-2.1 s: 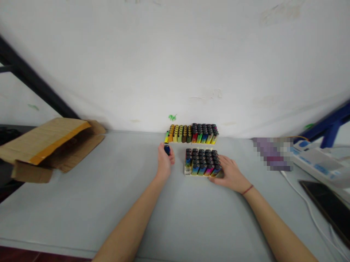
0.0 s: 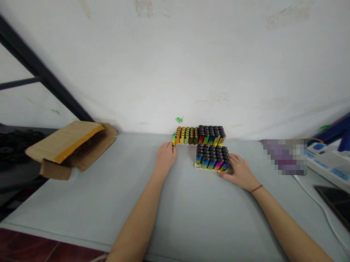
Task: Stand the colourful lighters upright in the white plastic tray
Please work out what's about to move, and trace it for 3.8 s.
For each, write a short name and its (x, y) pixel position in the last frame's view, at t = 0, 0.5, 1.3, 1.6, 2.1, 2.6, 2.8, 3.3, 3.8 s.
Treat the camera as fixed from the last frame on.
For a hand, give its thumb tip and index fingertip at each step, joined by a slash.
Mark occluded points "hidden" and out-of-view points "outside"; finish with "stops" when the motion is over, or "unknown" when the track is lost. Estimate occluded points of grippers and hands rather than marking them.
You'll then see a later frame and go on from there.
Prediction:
green and yellow lighter: (174, 140) (170, 145) (183, 151) (182, 153) (176, 151) (174, 151) (174, 151) (186, 150) (197, 162)
left hand: (173, 147)/(174, 144) (169, 150)/(169, 144) (181, 143)/(185, 153) (180, 144)/(182, 158) (173, 144)/(178, 155) (172, 144)/(175, 155) (172, 143)/(175, 154) (189, 153)/(190, 149) (197, 164)/(201, 160)

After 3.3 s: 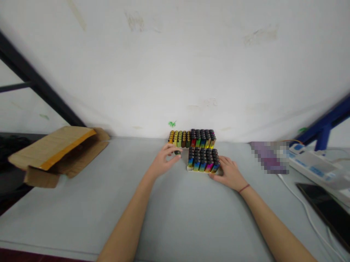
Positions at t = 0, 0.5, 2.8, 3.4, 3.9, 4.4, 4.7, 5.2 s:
white plastic tray of lighters: (203, 161) (203, 161) hidden (229, 144) (228, 140) stops
green and yellow lighter: (177, 153) (188, 164) hidden hidden hidden hidden hidden hidden
left hand: (181, 157)/(182, 153) (189, 167)/(193, 163) (181, 159)/(184, 159) (183, 161)/(187, 161) (183, 161)/(188, 161) (194, 168)/(193, 159) (195, 170)/(194, 160) (194, 171)/(193, 160)

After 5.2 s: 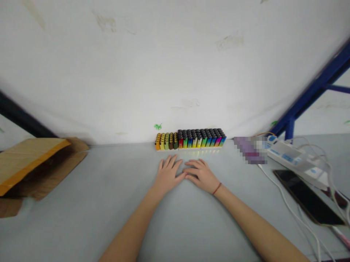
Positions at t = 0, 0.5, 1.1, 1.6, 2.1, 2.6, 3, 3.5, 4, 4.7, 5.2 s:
white plastic tray of lighters: (213, 138) (213, 138) (213, 138) (213, 140) (215, 142) (218, 171) (190, 175) (183, 176) (186, 176) stops
bunch of red, green and blue lighters: hidden hidden hidden hidden hidden hidden (177, 174) (168, 175) (170, 172) (168, 172) (166, 172)
left hand: (185, 173)/(183, 161) (184, 172)/(182, 161) (184, 172)/(182, 162) (184, 172)/(182, 162) (184, 172)/(182, 161) (193, 189)/(189, 161) (185, 191)/(181, 164) (176, 184)/(176, 160) (174, 183)/(175, 165) (175, 179)/(172, 167) (173, 180)/(170, 168)
right hand: (185, 177)/(182, 174) (191, 169)/(187, 172) (220, 152)/(224, 144) (219, 154)/(221, 147) (215, 152)/(221, 140) (220, 185)/(221, 165) (195, 190)/(196, 164) (194, 192)/(193, 161) (193, 193)/(192, 163) (191, 190)/(191, 166) (191, 190)/(191, 167)

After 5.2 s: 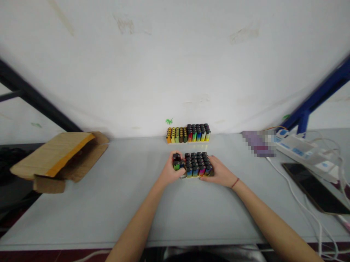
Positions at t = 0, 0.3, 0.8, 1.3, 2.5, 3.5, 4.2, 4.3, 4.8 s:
bunch of red, green and blue lighters: (178, 162) (179, 164) (160, 151) (164, 150) (161, 146) (158, 142) (158, 142) (158, 142) (159, 140)
left hand: (184, 169)/(181, 159) (184, 167)/(182, 160) (165, 147)/(160, 145) (163, 148)/(156, 144) (168, 152)/(166, 143) (169, 147)/(163, 137) (163, 149)/(160, 138) (162, 148)/(159, 140) (154, 146)/(155, 142)

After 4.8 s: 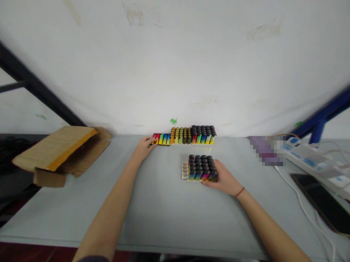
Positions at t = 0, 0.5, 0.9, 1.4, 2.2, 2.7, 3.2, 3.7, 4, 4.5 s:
bunch of red, pink and blue lighters: hidden (192, 168) (189, 167) (188, 167) (186, 167) (183, 166) (172, 155) (165, 157) stops
left hand: (156, 145)/(157, 141) (168, 146)/(165, 138) (195, 181)/(195, 157) (191, 177)/(190, 156) (191, 170)/(191, 158) (190, 167)/(187, 159) (175, 151)/(170, 146) (167, 152)/(160, 146) (167, 152)/(160, 146) (169, 165)/(168, 152)

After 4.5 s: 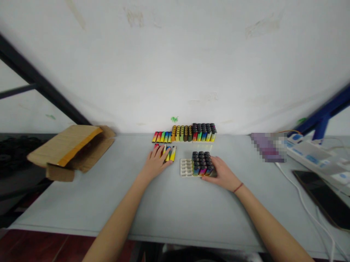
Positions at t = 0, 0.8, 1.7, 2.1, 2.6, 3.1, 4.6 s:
bunch of blue, white and green lighters: (196, 164) (196, 164) (196, 164) (194, 163) (193, 161) (194, 163) (163, 167)
left hand: (171, 161)/(170, 149) (168, 157)/(172, 150) (170, 159)/(167, 145) (201, 174)/(199, 155) (194, 168)/(194, 154) (197, 167)/(195, 154) (163, 162)/(155, 156)

